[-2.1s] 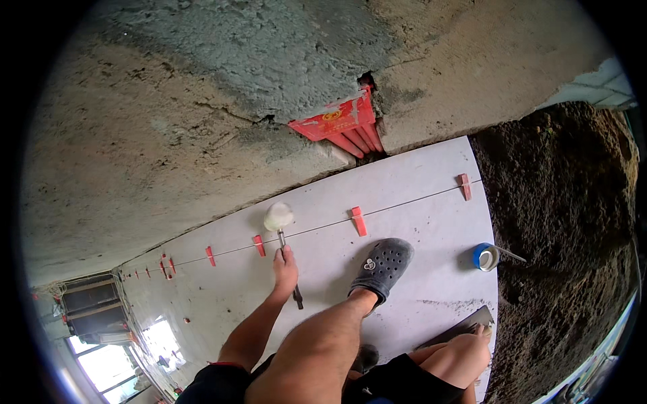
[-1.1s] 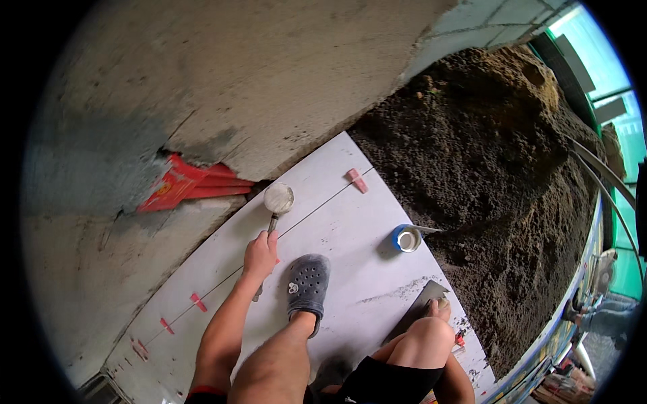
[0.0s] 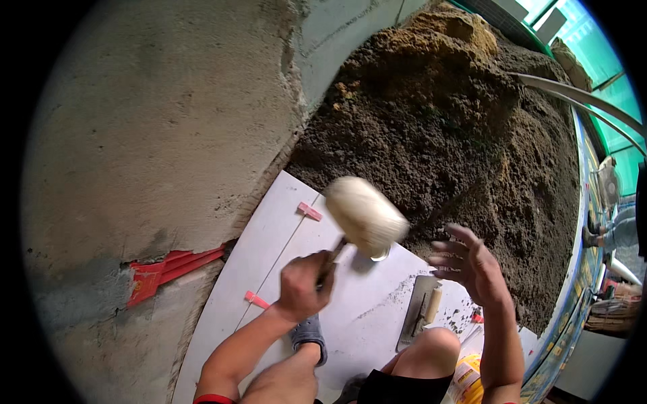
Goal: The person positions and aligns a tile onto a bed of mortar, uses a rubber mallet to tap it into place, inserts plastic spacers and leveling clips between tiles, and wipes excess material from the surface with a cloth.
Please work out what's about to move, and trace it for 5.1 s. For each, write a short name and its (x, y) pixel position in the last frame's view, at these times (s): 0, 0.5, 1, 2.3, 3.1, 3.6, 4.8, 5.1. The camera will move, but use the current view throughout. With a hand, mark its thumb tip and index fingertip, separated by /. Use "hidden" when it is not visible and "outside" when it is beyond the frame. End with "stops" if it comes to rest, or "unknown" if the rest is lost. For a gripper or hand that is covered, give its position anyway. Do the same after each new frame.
white-headed rubber mallet: (356, 224) (377, 127) (344, 135) (432, 387) stops
yellow bucket of red wedges: (468, 378) (468, 378) (468, 378) (468, 378) (467, 399) outside stops
crumpled grey-white cloth: hidden hidden hidden (500, 350) (500, 350) (500, 350) (494, 372) (518, 306)
left hand: (333, 269)/(330, 256) (308, 268)/(292, 243) (309, 280)/(289, 250) (323, 289)/(311, 252) (439, 301)/(445, 287) (449, 316)/(473, 306) (449, 328)/(469, 315) (451, 330)/(471, 316)
right hand: (480, 247)/(450, 236) (363, 123)/(382, 106) (330, 140)/(350, 129) (434, 396)/(425, 385) outside outside (498, 368)/(503, 371) (519, 309)/(524, 308)

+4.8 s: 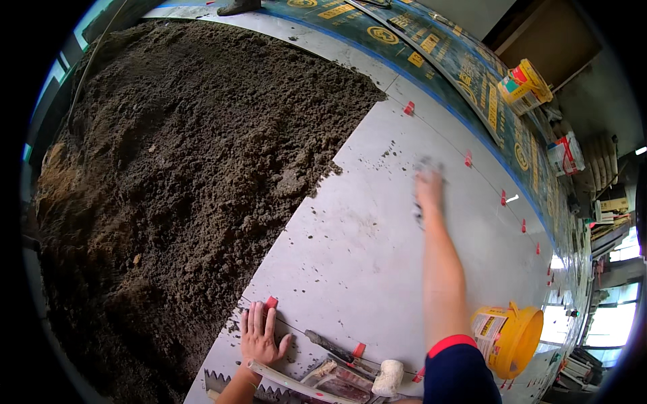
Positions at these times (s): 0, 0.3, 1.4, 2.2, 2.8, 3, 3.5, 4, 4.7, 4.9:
white-headed rubber mallet: (378, 374) (378, 374) (378, 374) (378, 374) (378, 374) (378, 386) outside stops
crumpled grey-white cloth: (427, 184) (287, 179) (310, 251) (346, 342) (409, 310) (352, 344) (348, 360) (450, 319) (335, 347) (302, 341)
notched trowel with wooden handle: (248, 394) (248, 394) (248, 394) (248, 394) outside outside outside outside stops
clear plastic tray with red contents: (334, 385) (334, 385) (334, 385) (334, 385) (334, 385) (334, 385) (362, 389) (412, 344) stops
long white plastic strip: (295, 385) (295, 385) (295, 385) (295, 385) (295, 385) (295, 385) (372, 365) (416, 315) stops
left hand: (288, 337)/(270, 308) (290, 336)/(272, 308) (295, 330)/(276, 301) (254, 386)/(249, 369) outside outside outside outside (356, 373)/(356, 348) (305, 358)/(311, 347)
right hand: (420, 175)/(430, 162) (294, 176)/(298, 161) (299, 274)/(309, 248) (359, 341)/(356, 321) (408, 313)/(413, 295) (356, 356)/(360, 334) (372, 375)/(383, 356) (453, 321)/(470, 303) outside outside

